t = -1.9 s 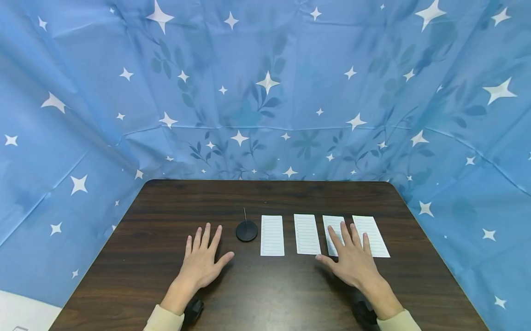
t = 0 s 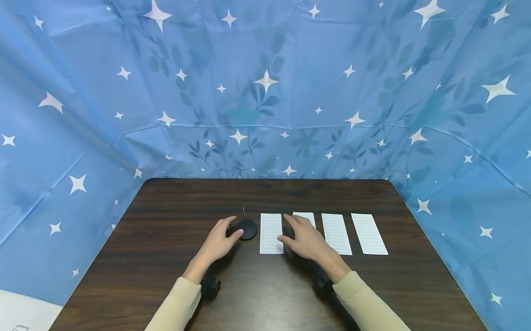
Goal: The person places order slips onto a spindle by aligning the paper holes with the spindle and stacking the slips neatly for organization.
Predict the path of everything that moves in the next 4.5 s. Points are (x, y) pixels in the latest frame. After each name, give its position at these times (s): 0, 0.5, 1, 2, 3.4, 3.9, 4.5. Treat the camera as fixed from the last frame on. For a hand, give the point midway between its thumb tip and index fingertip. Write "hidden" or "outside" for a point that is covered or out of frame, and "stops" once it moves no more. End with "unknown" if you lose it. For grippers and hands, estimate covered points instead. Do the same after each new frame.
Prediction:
right hand: (286, 226) (279, 231) (276, 234) (277, 237) (283, 231) (283, 230) (281, 226)

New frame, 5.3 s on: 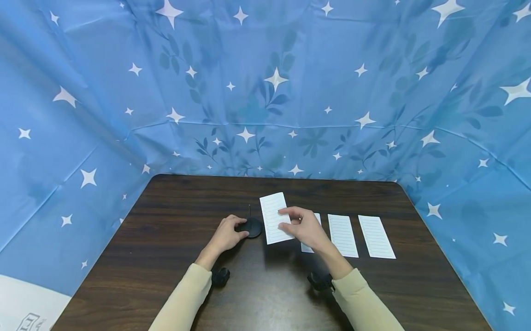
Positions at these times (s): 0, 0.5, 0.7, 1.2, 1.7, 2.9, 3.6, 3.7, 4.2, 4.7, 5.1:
white lined order slip: (276, 218) (273, 215) (271, 213) (267, 217) (267, 217) (267, 215) (266, 214) (266, 215) (265, 220) (265, 226) (266, 231)
left hand: (251, 227) (251, 227) (251, 227) (250, 227) (249, 224) (249, 202) (248, 202) (249, 202) (249, 207) (249, 213) (249, 218)
right hand: (282, 220) (279, 216) (278, 215) (273, 215) (274, 214) (274, 212) (279, 215) (280, 216) (280, 220) (279, 226) (279, 230)

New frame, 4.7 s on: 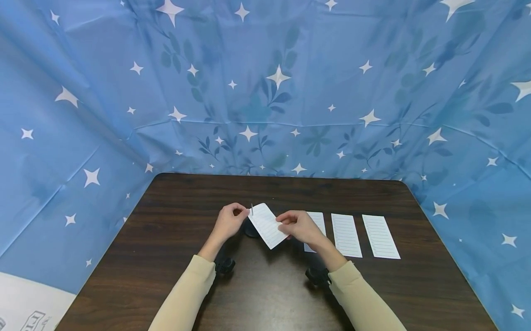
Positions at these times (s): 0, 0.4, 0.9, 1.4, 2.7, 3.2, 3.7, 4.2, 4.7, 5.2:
white lined order slip: (317, 223) (317, 223) (317, 223) (317, 223) (317, 223) (317, 223) (317, 223) (317, 223) (317, 223) (311, 234)
left hand: (251, 213) (252, 218) (252, 223) (252, 224) stops
right hand: (282, 226) (282, 230) (282, 233) (283, 234) (297, 229) (306, 231) (314, 229) (322, 231) (321, 235) (321, 235)

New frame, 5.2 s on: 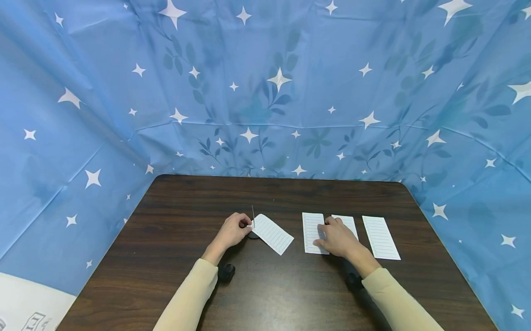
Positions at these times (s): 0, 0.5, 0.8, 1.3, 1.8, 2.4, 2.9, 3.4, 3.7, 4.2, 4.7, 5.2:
white lined order slip: (314, 234) (312, 234) (309, 234) (307, 236) (306, 233) (303, 229) (302, 226) (298, 223) (296, 221) (288, 221) (288, 219) (284, 217)
right hand: (322, 237) (321, 238) (319, 236) (316, 234) (316, 232) (311, 228) (309, 226) (306, 224) (304, 223) (300, 221) (297, 219) (293, 216)

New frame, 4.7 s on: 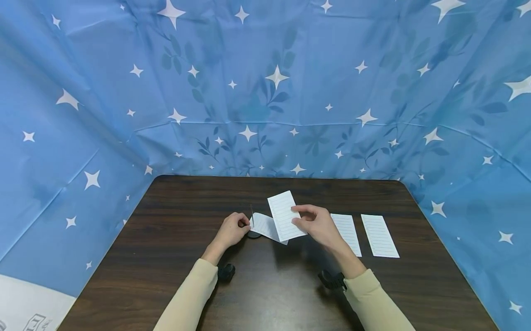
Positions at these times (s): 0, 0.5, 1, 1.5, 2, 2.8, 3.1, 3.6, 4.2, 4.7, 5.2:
white lined order slip: (286, 216) (282, 214) (278, 213) (274, 212) (272, 212) (269, 213) (269, 213) (268, 212) (267, 214) stops
left hand: (253, 228) (253, 228) (253, 227) (253, 227) (251, 221) (248, 200) (252, 199) (252, 200) (252, 202) stops
right hand: (296, 217) (292, 214) (288, 212) (284, 211) (282, 211) (280, 209) (279, 209) (279, 211) (278, 218) stops

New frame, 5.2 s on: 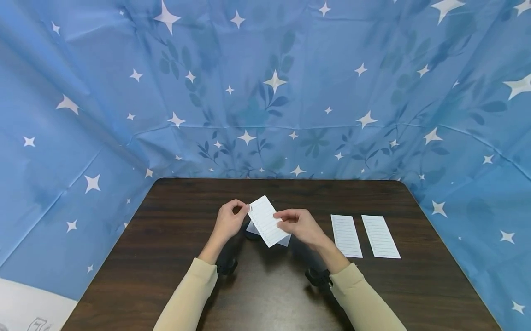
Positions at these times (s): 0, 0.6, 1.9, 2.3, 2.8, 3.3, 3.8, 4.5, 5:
white lined order slip: (268, 221) (268, 228) (268, 237) stops
left hand: (252, 208) (252, 214) (254, 224) stops
right hand: (280, 222) (281, 227) (280, 236) (280, 238) (281, 238) (282, 237) (288, 238) (298, 237) (307, 234)

